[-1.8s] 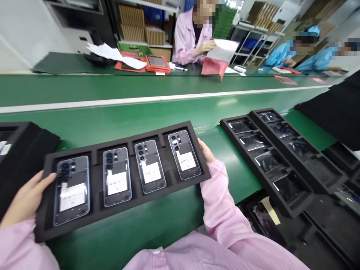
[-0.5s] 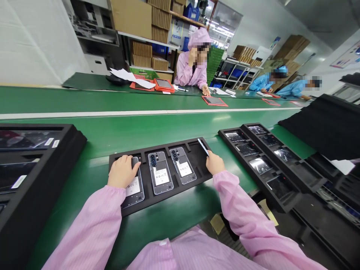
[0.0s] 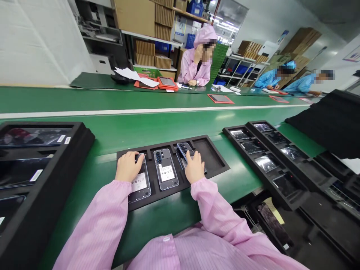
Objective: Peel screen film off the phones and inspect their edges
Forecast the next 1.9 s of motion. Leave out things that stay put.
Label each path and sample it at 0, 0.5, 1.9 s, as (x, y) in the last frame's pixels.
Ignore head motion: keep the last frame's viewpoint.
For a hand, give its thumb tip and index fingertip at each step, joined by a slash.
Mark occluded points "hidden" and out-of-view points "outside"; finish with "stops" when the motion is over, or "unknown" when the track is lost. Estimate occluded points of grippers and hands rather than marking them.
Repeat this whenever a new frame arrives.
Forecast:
light blue smartphone: (184, 161) hidden (168, 166)
light blue smartphone: (188, 157) (184, 156) (171, 163)
left hand: (142, 155)/(140, 155) (127, 149)/(131, 145) (131, 148)/(141, 149)
right hand: (190, 166)/(187, 152) (180, 163)/(188, 149) (158, 165)/(170, 144)

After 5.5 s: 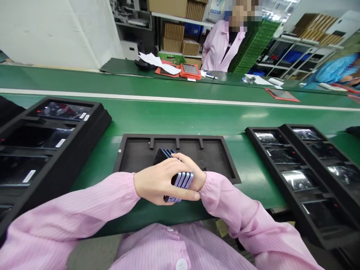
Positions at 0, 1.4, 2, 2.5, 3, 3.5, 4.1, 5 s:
light blue smartphone: (170, 178) (161, 169) (161, 171) (162, 171) (162, 167) (161, 170) (162, 171) (163, 177)
light blue smartphone: (175, 178) (166, 168) (166, 171) (166, 170) (166, 167) (166, 169) (166, 171) (168, 176)
light blue smartphone: (179, 178) (170, 168) (170, 170) (170, 170) (170, 166) (171, 168) (171, 170) (172, 176)
light blue smartphone: (184, 178) (174, 167) (174, 169) (175, 169) (174, 165) (175, 168) (175, 170) (177, 175)
left hand: (181, 195)/(197, 194) (175, 187)/(165, 146) (175, 197)/(165, 149) (176, 192)/(166, 147) (177, 183)/(166, 145) (174, 194)/(166, 148) (178, 188)/(167, 148) (180, 198)/(168, 153)

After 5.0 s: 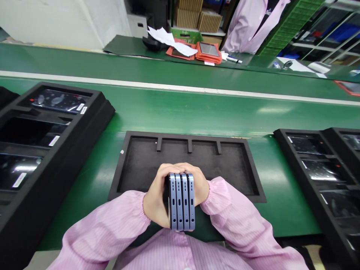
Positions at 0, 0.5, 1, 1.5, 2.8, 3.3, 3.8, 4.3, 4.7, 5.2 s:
light blue smartphone: (173, 202) (176, 200) (175, 199) (172, 195) (173, 190) (173, 202) (174, 207) (174, 203) (174, 204) (176, 211)
light blue smartphone: (179, 202) (182, 200) (181, 199) (178, 195) (179, 190) (179, 202) (180, 207) (180, 203) (180, 204) (182, 211)
light blue smartphone: (185, 202) (188, 200) (188, 199) (185, 195) (184, 190) (185, 202) (187, 208) (186, 203) (186, 204) (189, 210)
light blue smartphone: (191, 202) (194, 199) (193, 199) (190, 195) (190, 190) (191, 202) (193, 207) (192, 203) (192, 204) (195, 211)
left hand: (196, 243)/(182, 174) (198, 243)/(185, 171) (197, 230)/(183, 171) (196, 227)/(184, 169) (195, 226)/(182, 166) (198, 235)/(183, 174) (188, 204)/(184, 181) (198, 235)/(183, 177) (199, 234)/(184, 177) (200, 235)/(185, 181)

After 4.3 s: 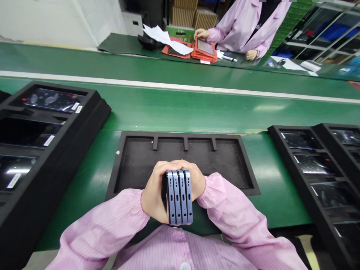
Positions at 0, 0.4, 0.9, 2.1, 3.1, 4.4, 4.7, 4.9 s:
light blue smartphone: (171, 197) (171, 198) (173, 204) (167, 187) (167, 181) (168, 166) stops
light blue smartphone: (177, 197) (177, 198) (179, 204) (173, 186) (172, 179) (172, 164) stops
light blue smartphone: (183, 197) (183, 198) (185, 203) (179, 185) (176, 178) (177, 164) stops
light blue smartphone: (189, 197) (189, 198) (191, 203) (185, 183) (181, 177) (181, 164) stops
left hand: (194, 226)/(179, 172) (195, 225)/(180, 171) (196, 226)/(182, 176) (178, 202)/(180, 196) (161, 149)/(161, 142) (169, 135)/(174, 136) (168, 138)/(174, 136) (168, 138)/(174, 136)
right hand: (169, 199)/(171, 169) (170, 198)/(172, 170) (174, 191)/(172, 171) (172, 183)/(171, 173) (171, 154)/(169, 144) (182, 137)/(177, 135) stops

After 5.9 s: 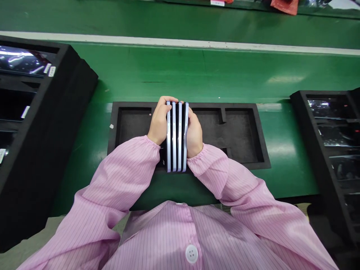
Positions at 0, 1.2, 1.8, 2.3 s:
light blue smartphone: (174, 137) (170, 129) (170, 130) (170, 133)
light blue smartphone: (180, 137) (177, 128) (176, 130) (176, 132)
light blue smartphone: (186, 137) (184, 126) (183, 128) (182, 133)
left hand: (168, 107)/(176, 104) (161, 102)/(172, 105) (161, 102)/(172, 104) (168, 104)/(172, 107)
right hand: (185, 107)/(180, 104) (178, 105)/(178, 111) (178, 105)/(182, 113) unknown

